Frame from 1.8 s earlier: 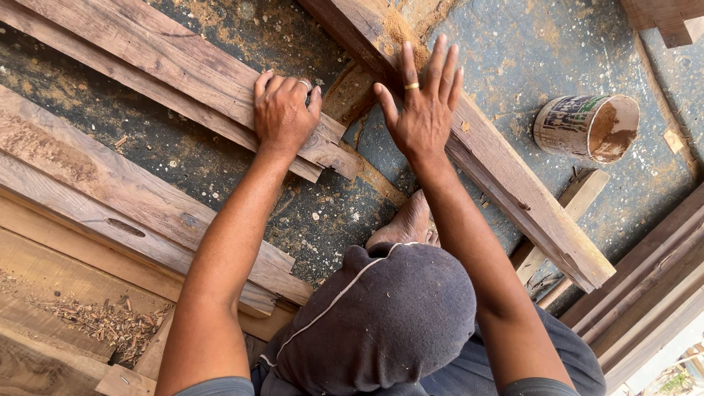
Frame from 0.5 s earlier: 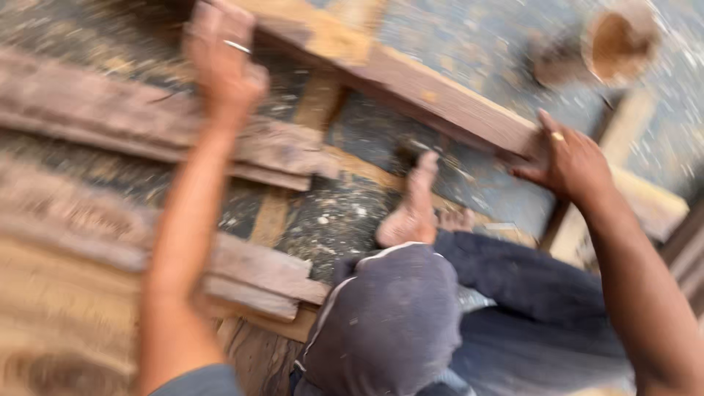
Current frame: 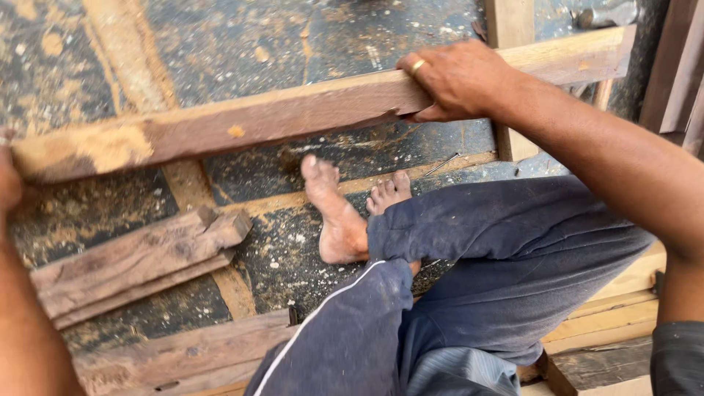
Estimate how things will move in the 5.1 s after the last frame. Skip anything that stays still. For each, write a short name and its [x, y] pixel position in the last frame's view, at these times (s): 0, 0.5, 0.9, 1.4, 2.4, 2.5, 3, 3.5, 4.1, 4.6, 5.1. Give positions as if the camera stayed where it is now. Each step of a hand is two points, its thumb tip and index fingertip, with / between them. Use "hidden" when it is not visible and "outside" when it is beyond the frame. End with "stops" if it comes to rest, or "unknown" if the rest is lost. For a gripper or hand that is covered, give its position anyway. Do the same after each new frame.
long dark wooden beam with filler patches: [176, 134] [206, 164] [318, 144] [241, 112] [268, 130] stops
small maroon and yellow glue bottle with white nozzle: hidden hidden hidden hidden [643, 195] [631, 158] [314, 169] [313, 176] [280, 176] [271, 185] [262, 180]
right hand: [410, 124]/[406, 66] [431, 137]/[416, 84] [522, 116]/[510, 71] [655, 179]/[664, 177] [607, 188]/[627, 176] [587, 164]/[610, 138] [325, 168]/[300, 146] [325, 164]/[295, 167] [302, 177]/[282, 156] [288, 170]/[266, 164] [279, 187]/[285, 170]

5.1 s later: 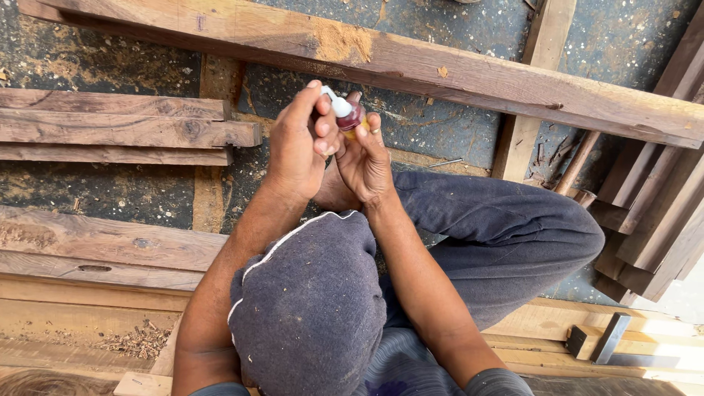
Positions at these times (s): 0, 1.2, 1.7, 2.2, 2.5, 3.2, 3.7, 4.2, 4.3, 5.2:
small maroon and yellow glue bottle with white nozzle: [350, 118] [429, 67] [418, 71] [420, 62] [417, 56] [418, 55] [415, 55] [411, 56] [413, 54] [423, 56]
left hand: [311, 85]/[320, 110] [311, 150]/[296, 154] [371, 134]/[357, 151] [398, 146]/[389, 141] [397, 141]/[387, 143] [398, 142]/[389, 143] [397, 143]/[389, 143] [398, 143]/[390, 140] [398, 143]/[389, 143] [399, 143]/[392, 136]
right hand: [362, 129]/[371, 119] [440, 67]/[431, 63] [426, 67]/[419, 68] [416, 57]/[418, 60] [407, 54]/[417, 57] [404, 49]/[414, 45] [402, 53]/[413, 48] [398, 53]/[408, 48] [399, 51]/[410, 47] [417, 54]/[424, 52]

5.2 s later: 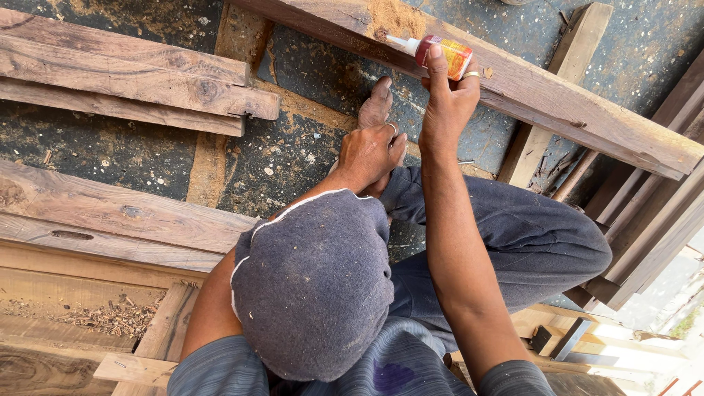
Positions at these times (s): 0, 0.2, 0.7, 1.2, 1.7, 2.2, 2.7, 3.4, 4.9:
small maroon and yellow glue bottle with white nozzle: [440, 56] [453, 66] [429, 108] stops
right hand: [440, 53]/[444, 52] [464, 75]/[460, 58] [426, 121]/[434, 96] [449, 122]/[458, 98] [406, 27]/[421, 7] [404, 20]/[409, 11] [388, 27]/[389, 19] [416, 41]/[428, 24] [383, 57]/[426, 10]

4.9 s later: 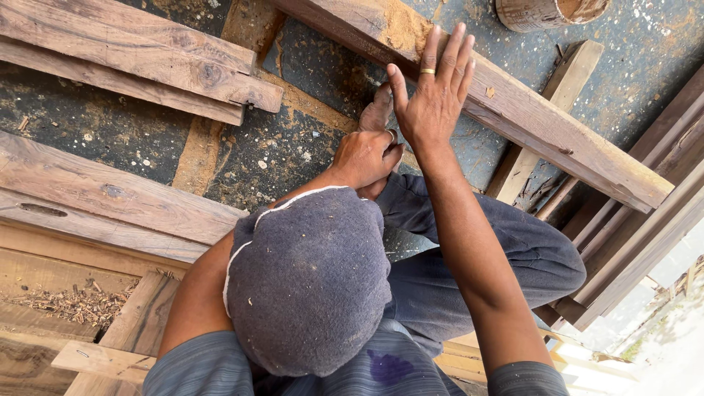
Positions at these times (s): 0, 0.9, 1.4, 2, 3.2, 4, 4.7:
long dark wooden beam with filler patches: [449, 66] [449, 66] [449, 66] [449, 66] [432, 63] [432, 48] [430, 41]
left hand: [402, 148]/[390, 149] outside outside outside unknown
right hand: [392, 69]/[438, 29] [380, 56]/[438, 27] [361, 61]/[382, 15] [367, 52]/outside [467, 42]/[472, 51] [491, 4]/[489, 26] [484, 5]/[489, 30]

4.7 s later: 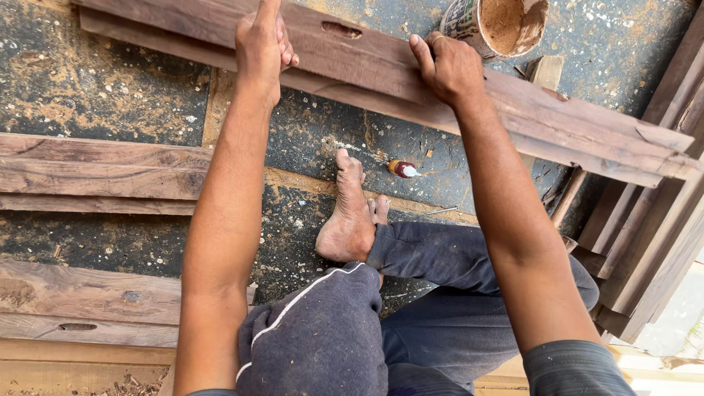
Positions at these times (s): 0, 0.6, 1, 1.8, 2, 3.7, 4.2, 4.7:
long dark wooden beam with filler patches: [376, 77] [365, 115] [364, 110] stops
left hand: outside/[276, 39] outside/[282, 34] [328, 38]/[324, 67] [271, 45]/[263, 48] [276, 46]/[270, 51] unknown
right hand: [413, 39]/[429, 56] [394, 72]/[410, 83] [394, 70]/[408, 83] [501, 18]/[505, 25] [494, 22]/[498, 12] [347, 86]/[362, 63] [337, 75]/[359, 54] [394, 50]/[404, 45]

